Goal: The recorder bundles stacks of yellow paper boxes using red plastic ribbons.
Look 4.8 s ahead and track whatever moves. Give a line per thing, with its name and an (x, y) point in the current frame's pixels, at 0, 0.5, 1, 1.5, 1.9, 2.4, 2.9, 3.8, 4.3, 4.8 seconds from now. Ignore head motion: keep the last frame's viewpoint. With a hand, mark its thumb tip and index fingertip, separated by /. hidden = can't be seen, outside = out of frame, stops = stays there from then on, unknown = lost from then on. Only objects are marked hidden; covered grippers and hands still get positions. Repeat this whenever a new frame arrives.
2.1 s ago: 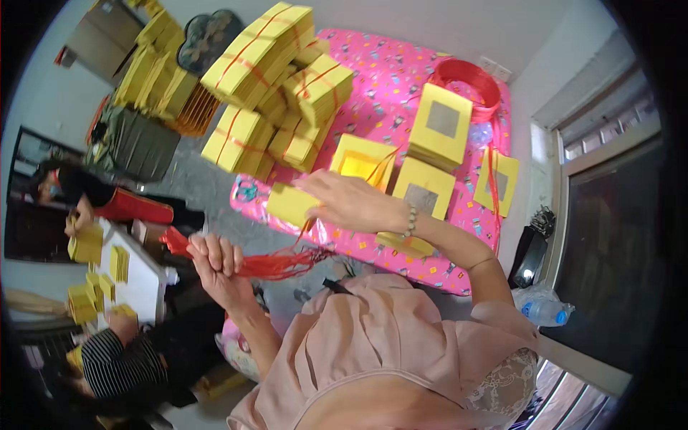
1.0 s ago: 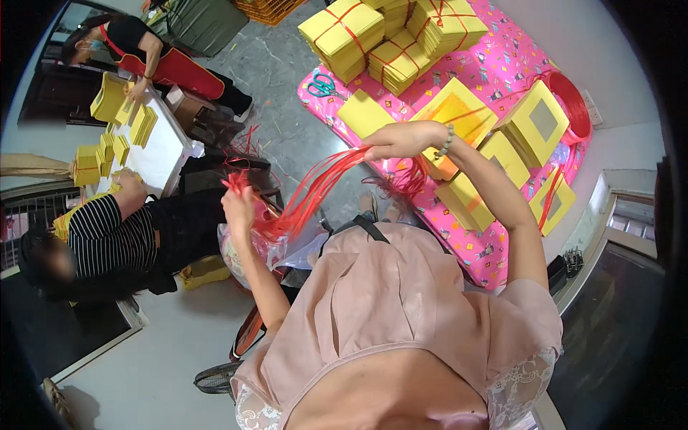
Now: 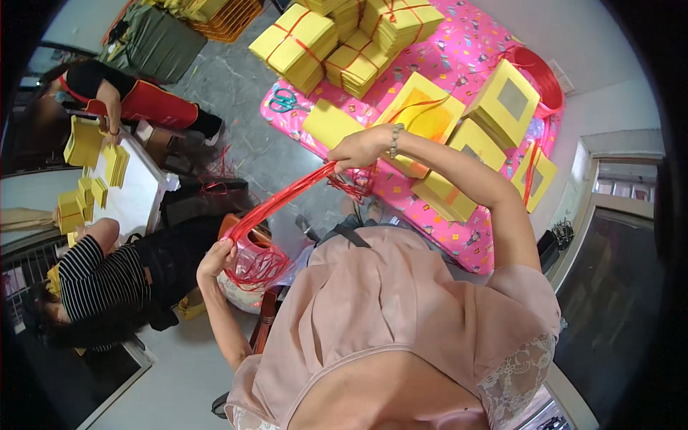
bundle of red plastic ribbon loops: (274, 202) (303, 182) (283, 184) (337, 172) (340, 176) (352, 137) (352, 111) (407, 86) (394, 87) (297, 121)
left hand: (230, 240)/(232, 256) (286, 190)/(281, 151) (247, 218)/(243, 232) (306, 160)/(333, 181) (375, 161)/(374, 163) (403, 80)/(401, 93) (385, 65)/(387, 79) (418, 28)/(426, 38) (394, 31)/(402, 44) (229, 88)/(252, 89)
right hand: (336, 175)/(340, 168) (313, 177)/(321, 170) (338, 159)/(346, 149) (315, 206)/(315, 201) (309, 223)/(310, 219) (314, 219)/(316, 214) (416, 63)/(415, 51) (437, 30)/(439, 9) (473, 45)/(474, 40) (535, 68)/(536, 65)

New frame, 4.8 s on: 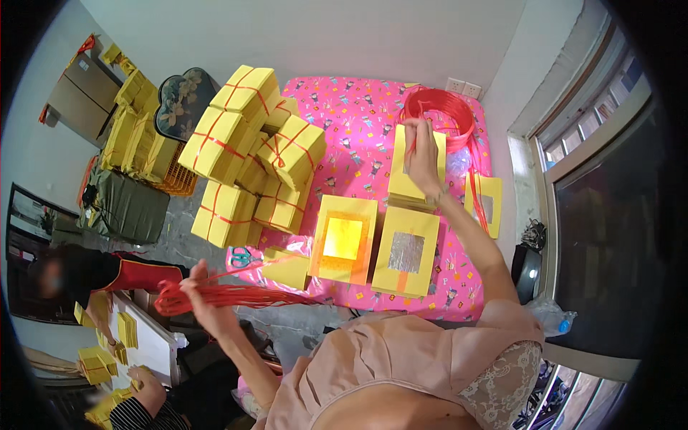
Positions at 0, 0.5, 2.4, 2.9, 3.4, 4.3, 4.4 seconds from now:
bundle of red plastic ribbon loops: (237, 296) (224, 350) (265, 353) (253, 348) (270, 351) (299, 333) (300, 328)
left hand: (183, 288)/(197, 284) (157, 355)/(166, 355) (276, 359)/(256, 338) (226, 374)/(231, 377) (259, 348)/(265, 356) (292, 341)/(317, 343) (303, 356)/(321, 345)
right hand: (409, 129)/(410, 125) (370, 292)/(370, 287) (275, 352)/(279, 346) (268, 341)/(278, 330) (273, 359)/(278, 343) (287, 368)/(284, 364) (285, 373)/(284, 369)

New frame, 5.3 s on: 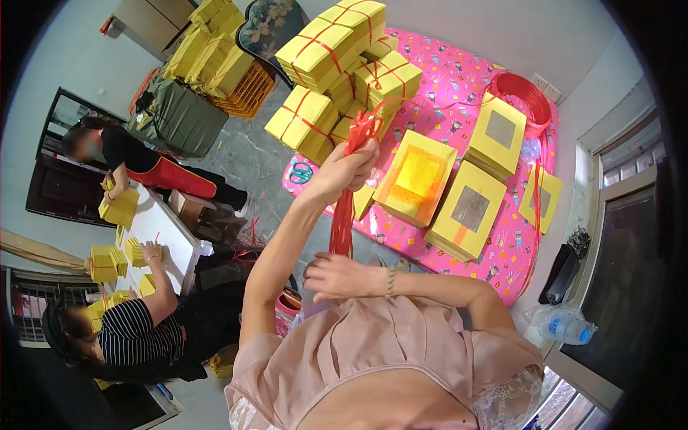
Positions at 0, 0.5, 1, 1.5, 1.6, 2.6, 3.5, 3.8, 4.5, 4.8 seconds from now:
bundle of red plastic ribbon loops: (345, 199) (340, 195) (348, 189) (257, 236) (252, 242) (337, 279) (318, 268) (334, 270) (311, 227) (303, 218)
left hand: (377, 144)/(373, 158) (356, 142)/(361, 157) (340, 134)/(343, 129) (142, 211)/(160, 223) (130, 233)/(144, 239) (375, 247)/(378, 255) (278, 298)/(295, 298) (300, 259)/(322, 280) (318, 163)/(318, 170) (304, 158)/(305, 163)
right hand: (318, 290)/(317, 283) (368, 120)/(363, 109) (351, 143)/(345, 121) (316, 262)/(314, 259) (339, 250)/(347, 250) (290, 339)/(295, 325) (336, 261)/(337, 255) (307, 296)/(311, 294) (309, 324)/(311, 320) (321, 315)/(318, 311)

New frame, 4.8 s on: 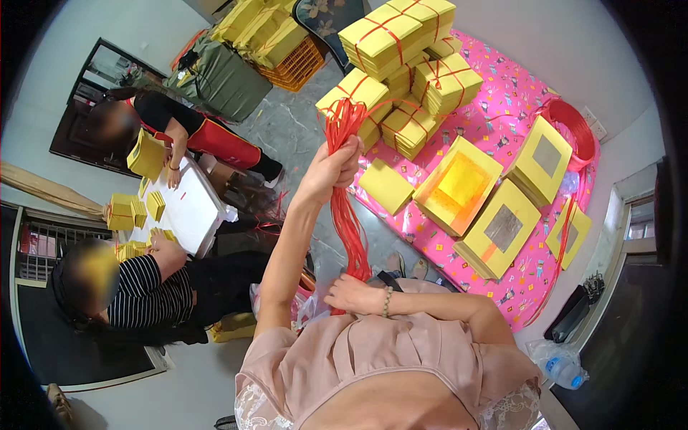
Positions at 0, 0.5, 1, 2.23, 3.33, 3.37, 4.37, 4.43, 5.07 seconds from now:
bundle of red plastic ribbon loops: (342, 204) (333, 206) (351, 194) (291, 243) (327, 271) (323, 275) (342, 275) (344, 272) (336, 227)
left hand: (356, 144)/(357, 150) (342, 154)/(347, 161) (362, 156)/(366, 160) (222, 237)/(220, 231) (363, 231)/(364, 238) (359, 234)/(360, 241) (306, 247)/(345, 270) (313, 248)/(344, 272) (354, 181)/(355, 187)
right hand: (338, 304)/(336, 300) (376, 123)/(376, 104) (363, 134)/(361, 129) (356, 220)/(355, 220) (327, 310)/(314, 301) (330, 299)/(317, 288) (322, 304)/(324, 302) (323, 302)/(326, 299) (324, 313)/(328, 310)

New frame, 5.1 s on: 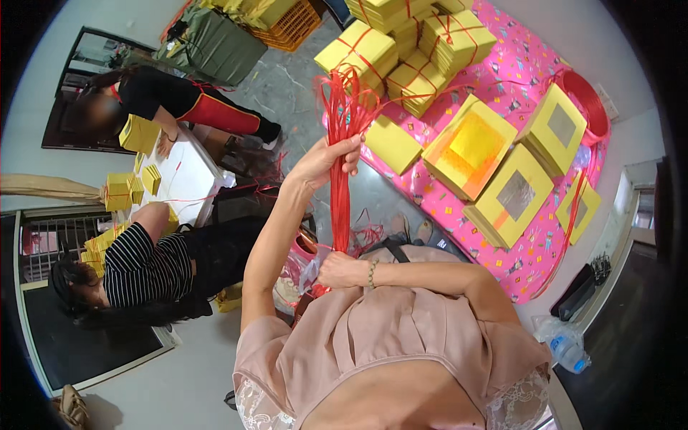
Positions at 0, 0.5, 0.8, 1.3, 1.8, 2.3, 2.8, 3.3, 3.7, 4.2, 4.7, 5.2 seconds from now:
bundle of red plastic ribbon loops: (340, 188) (322, 175) (315, 194) (331, 177) (278, 176) (241, 225) (317, 229) (318, 232) (330, 214) (321, 212) (313, 159) (323, 160)
left hand: (359, 138)/(361, 145) (337, 121)/(343, 132) (330, 134)/(331, 149) (343, 138)/(344, 141) (189, 137)/(212, 156) (107, 283)/(128, 289) (308, 226)/(296, 201) (319, 185)/(319, 191) (314, 177)/(330, 196) (291, 269)/(292, 277) (216, 243)/(225, 240) (245, 237)/(256, 236)
right hand: (329, 281)/(333, 277) (336, 243)/(326, 233) (361, 104)/(358, 90) (333, 111)/(324, 107) (292, 193)/(286, 160) (335, 192)/(335, 190) (326, 236)/(324, 230) (324, 233)/(326, 227) (341, 210)/(342, 204) (332, 207)/(337, 203) (316, 164)/(332, 171) (318, 166)/(336, 173)

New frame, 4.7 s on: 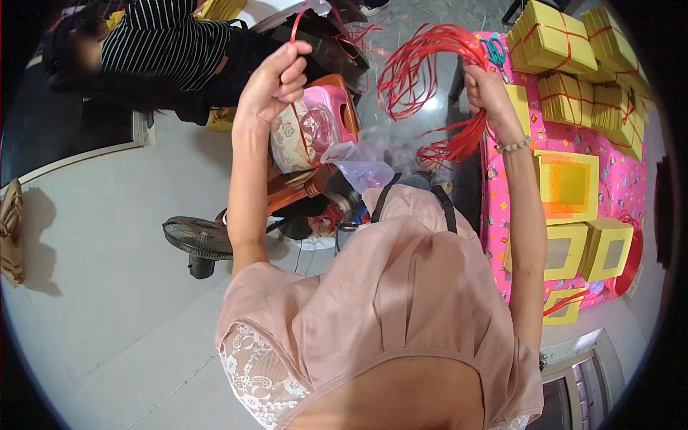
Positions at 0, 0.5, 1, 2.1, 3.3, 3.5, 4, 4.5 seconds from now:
bundle of red plastic ribbon loops: (468, 59) (484, 72) (469, 40) (454, 153) (522, 218) (523, 170) (495, 101) (455, 70)
left hand: (293, 48)/(308, 52) (337, 65)/(350, 73) (417, 18)/(430, 22) (458, 149)/(464, 149) (417, 129)/(419, 127) (410, 129)/(409, 129) (484, 142)/(484, 117) (478, 99)/(473, 113)
right hand: (466, 66)/(476, 86) (474, 71)/(486, 94) (465, 51)/(469, 69) (461, 163)/(462, 161) (573, 249)/(567, 222) (549, 194)/(543, 202) (484, 99)/(481, 115) (443, 53)/(447, 72)

